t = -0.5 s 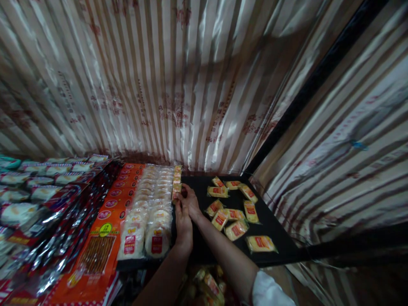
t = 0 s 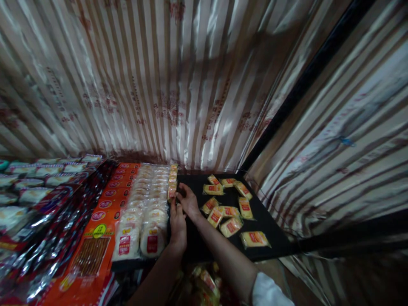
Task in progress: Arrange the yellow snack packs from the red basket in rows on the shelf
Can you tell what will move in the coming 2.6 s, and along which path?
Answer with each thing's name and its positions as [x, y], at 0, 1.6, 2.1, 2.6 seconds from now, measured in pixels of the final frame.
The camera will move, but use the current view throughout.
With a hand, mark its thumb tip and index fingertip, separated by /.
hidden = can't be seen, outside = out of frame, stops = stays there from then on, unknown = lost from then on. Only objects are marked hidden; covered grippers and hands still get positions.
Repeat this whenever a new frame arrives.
yellow snack pack: [213, 190] [172, 200] stops
right hand: [179, 193]/[179, 184] [174, 195]/[167, 188] [177, 195]/[177, 186] [198, 207]/[197, 198]

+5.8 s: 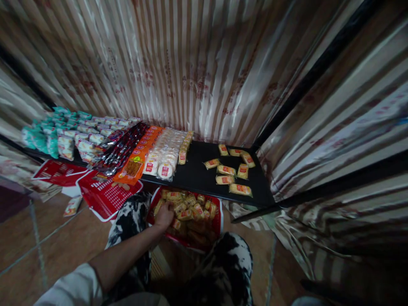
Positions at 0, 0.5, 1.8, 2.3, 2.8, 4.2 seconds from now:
yellow snack pack: [212, 163] [212, 163] [212, 163] [212, 163] [212, 163] [188, 174]
left hand: [170, 209]/[174, 205] [172, 199]/[175, 192] [185, 173]/[184, 167] [185, 172]/[183, 167] [184, 171]/[183, 167] [184, 184]/[185, 177]

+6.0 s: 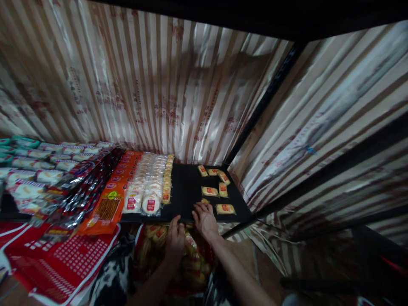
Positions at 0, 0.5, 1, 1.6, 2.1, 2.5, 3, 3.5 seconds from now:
yellow snack pack: [205, 203] [178, 220] [173, 207] [166, 200] [167, 204] [167, 204] [168, 198] [168, 198]
right hand: [196, 211]/[193, 206] [184, 222]/[178, 211] [176, 209]/[177, 205] [170, 203]/[170, 195] [173, 203]/[173, 196] [175, 191]/[170, 186] [182, 178]/[178, 177] [180, 166]/[175, 167]

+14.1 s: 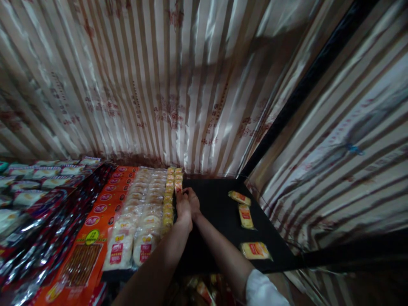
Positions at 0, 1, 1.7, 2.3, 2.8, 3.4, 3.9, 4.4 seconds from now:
yellow snack pack: [256, 251] [247, 261] [204, 224] [180, 193] [178, 192] [179, 194] stops
yellow snack pack: [245, 216] [245, 216] [245, 216] [245, 216] [245, 216] [245, 216] [246, 215] [218, 259]
left hand: [185, 195]/[187, 191] [235, 262]/[231, 250] [200, 236]/[196, 227] [182, 207]/[183, 202] unknown
right hand: [183, 195]/[183, 193] [251, 251]/[248, 243] [204, 221]/[207, 206] [182, 195]/[182, 186] [180, 195]/[181, 185] [186, 197]/[183, 190] [243, 223]/[242, 211] [217, 265]/[213, 253]

